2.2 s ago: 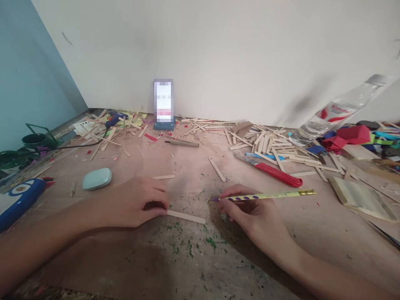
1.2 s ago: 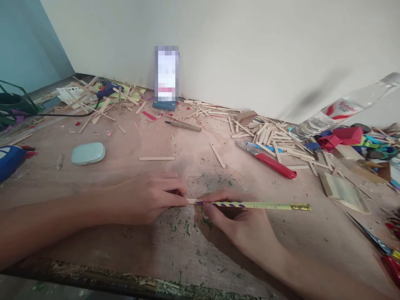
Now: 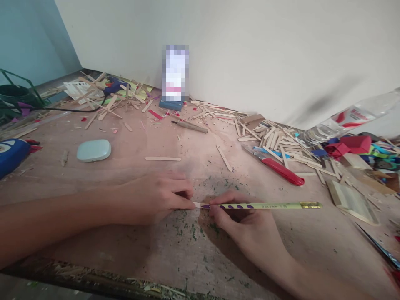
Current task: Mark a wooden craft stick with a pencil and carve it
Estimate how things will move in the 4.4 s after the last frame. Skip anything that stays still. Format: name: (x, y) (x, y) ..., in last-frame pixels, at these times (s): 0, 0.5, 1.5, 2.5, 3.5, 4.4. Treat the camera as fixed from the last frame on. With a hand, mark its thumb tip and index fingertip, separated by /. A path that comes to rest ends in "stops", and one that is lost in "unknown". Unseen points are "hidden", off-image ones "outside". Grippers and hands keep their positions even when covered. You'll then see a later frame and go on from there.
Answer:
left hand: (180, 199)/(195, 211) (179, 201)/(194, 212) (176, 201)/(194, 211) (173, 201)/(194, 211) stops

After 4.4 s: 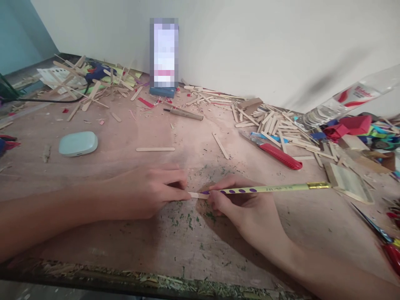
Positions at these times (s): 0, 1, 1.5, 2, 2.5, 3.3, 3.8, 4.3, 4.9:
yellow pencil with purple dots: (264, 189) (262, 190) (262, 190) (256, 192) (255, 191) (262, 187) (260, 188) (261, 188) (262, 192)
right hand: (208, 191)/(209, 196) (207, 194)/(209, 198) (208, 192)/(208, 195) (205, 195)/(202, 201) (203, 195)/(201, 198) (208, 193)/(211, 198) (207, 193)/(210, 198) (206, 192)/(209, 197) (206, 191)/(206, 196)

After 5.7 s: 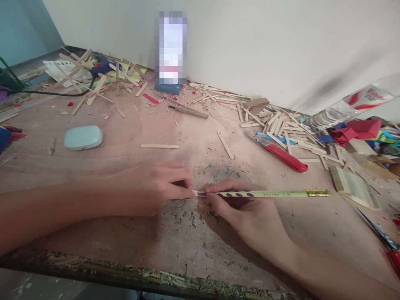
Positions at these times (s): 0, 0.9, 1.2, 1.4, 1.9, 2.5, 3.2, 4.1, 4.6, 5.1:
yellow pencil with purple dots: (263, 193) (263, 192) (265, 192) (262, 192) (265, 191) (269, 188) (264, 189) (260, 190) (259, 190) (278, 187)
wooden craft stick: (195, 193) (195, 193) (195, 193) (195, 193) (195, 193) (196, 193) (195, 193) (195, 193) (195, 193) (207, 196)
left hand: (170, 189)/(191, 201) (169, 188)/(192, 201) (167, 188)/(193, 201) (167, 188)/(193, 201) (167, 187)/(193, 199) (168, 187)/(192, 200) (166, 188)/(192, 201) (168, 187)/(191, 202) (170, 188)/(193, 201) (179, 169)/(189, 172)
right hand: (208, 193)/(204, 196) (207, 192)/(207, 197) (206, 193)/(207, 197) (207, 193)/(207, 197) (209, 193)/(210, 196) (209, 192)/(213, 197) (207, 192)/(208, 197) (207, 195)/(205, 196) (207, 194)/(206, 196) (230, 180)/(224, 182)

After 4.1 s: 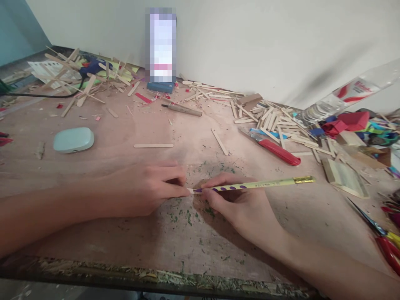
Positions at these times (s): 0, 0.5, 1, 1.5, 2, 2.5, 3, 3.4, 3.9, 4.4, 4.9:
yellow pencil with purple dots: (253, 185) (252, 184) (271, 181) (274, 193) (270, 175) (268, 178) (259, 194) (256, 191) (255, 190) stops
wooden craft stick: (190, 191) (191, 191) (201, 193) (209, 158) (205, 156) stops
wooden craft stick: (153, 146) (153, 146) (153, 146) (168, 150) (183, 183) (183, 188) (185, 193) (191, 199) (189, 198) (191, 198) (193, 198)
left hand: (164, 186)/(186, 200) (165, 187)/(189, 199) (173, 167)/(183, 170) (162, 147)/(169, 153) (182, 178)/(188, 185) (173, 182)/(170, 188) (177, 192)/(178, 196) (182, 199)/(189, 203) (179, 200)/(187, 201) (174, 199)/(189, 206) (171, 200)/(188, 210)
right hand: (202, 192)/(200, 193) (202, 191)/(201, 193) (224, 176)/(218, 179) (233, 163)/(218, 155) (229, 167)/(220, 169) (218, 175)/(218, 177) (206, 197)/(207, 199) (207, 197)/(206, 200) (204, 197)/(203, 200) stops

